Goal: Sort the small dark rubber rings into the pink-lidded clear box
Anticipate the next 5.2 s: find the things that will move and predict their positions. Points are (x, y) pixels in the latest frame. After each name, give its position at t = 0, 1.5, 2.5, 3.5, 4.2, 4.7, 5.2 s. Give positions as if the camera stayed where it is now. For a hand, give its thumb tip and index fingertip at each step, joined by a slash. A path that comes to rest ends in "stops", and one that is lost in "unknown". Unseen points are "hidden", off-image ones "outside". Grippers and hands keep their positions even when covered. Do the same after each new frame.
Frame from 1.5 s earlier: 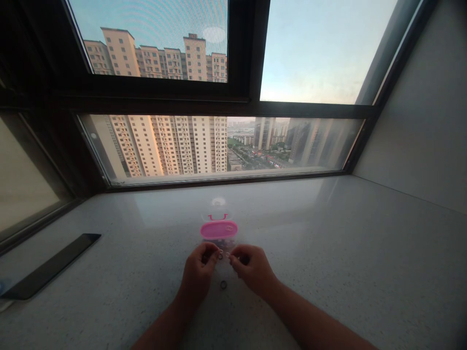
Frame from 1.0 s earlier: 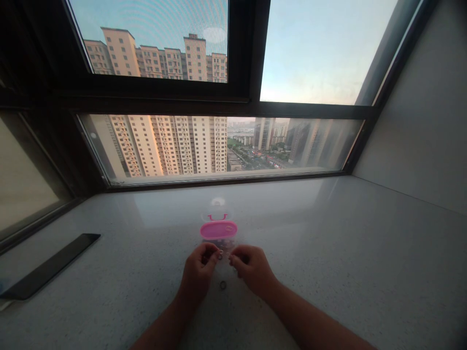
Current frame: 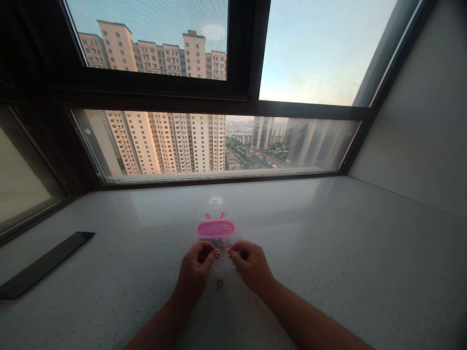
small thin silvery ring: (218, 251) (222, 253) (213, 247) (207, 221) (207, 228) stops
left hand: (216, 251)/(215, 254) (220, 255)/(220, 255) (210, 249)/(210, 250) (203, 223)/(206, 222) (209, 265)/(210, 259) (212, 257)/(209, 261) (215, 252)/(213, 254)
right hand: (233, 253)/(229, 256) (227, 257)/(225, 260) (240, 238)/(238, 243) (236, 261)/(231, 259) (238, 267)/(235, 265) (235, 263)/(233, 263) (232, 253)/(232, 252)

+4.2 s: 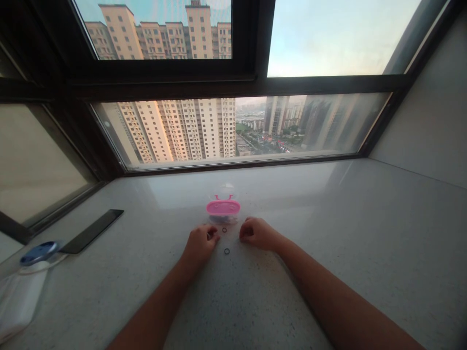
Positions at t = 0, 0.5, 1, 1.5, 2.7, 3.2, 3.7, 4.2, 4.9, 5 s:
left hand: (218, 238)/(219, 234) (220, 231)/(218, 235) (222, 227)/(221, 229) (224, 227)/(222, 232) stops
right hand: (243, 240)/(241, 239) (240, 237)/(239, 237) (237, 229)/(238, 228) stops

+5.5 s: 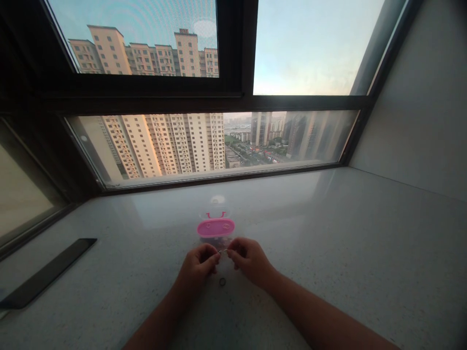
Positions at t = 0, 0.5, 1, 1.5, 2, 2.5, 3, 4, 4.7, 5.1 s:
left hand: (219, 255)/(217, 260) (220, 256)/(217, 260) (220, 256)/(218, 260) (220, 256)/(217, 260) (220, 255)/(218, 260) (222, 257)/(220, 261) (224, 261)/(222, 262) (205, 230)/(204, 230) (204, 230)/(202, 230) (217, 270)/(217, 272)
right hand: (229, 252)/(229, 254) (228, 253)/(228, 255) (228, 253)/(227, 254) (228, 254)/(229, 256) (229, 253)/(228, 254) (227, 255)/(226, 256) (226, 257)/(224, 258) (231, 248)/(229, 251) (231, 249)/(229, 252) (226, 268)/(215, 255)

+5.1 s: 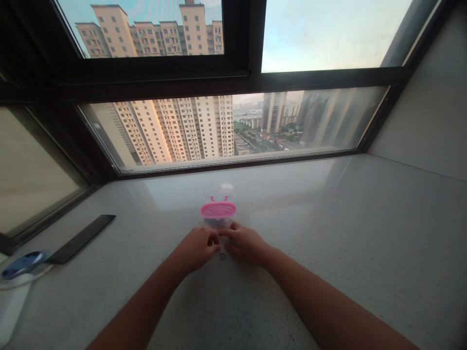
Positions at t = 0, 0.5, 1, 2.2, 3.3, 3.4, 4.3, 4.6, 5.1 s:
small dark ring: (222, 257) (220, 246) (219, 237) (217, 231) stops
left hand: (218, 247)/(219, 249) (221, 256)/(222, 257) (220, 237)/(220, 236) (219, 232)/(217, 234) stops
right hand: (227, 246)/(218, 234) (230, 245)/(229, 243) (230, 239)/(229, 239) (233, 237)/(229, 237) (232, 233)/(229, 236) (232, 233)/(229, 237) (231, 229)/(230, 234) stops

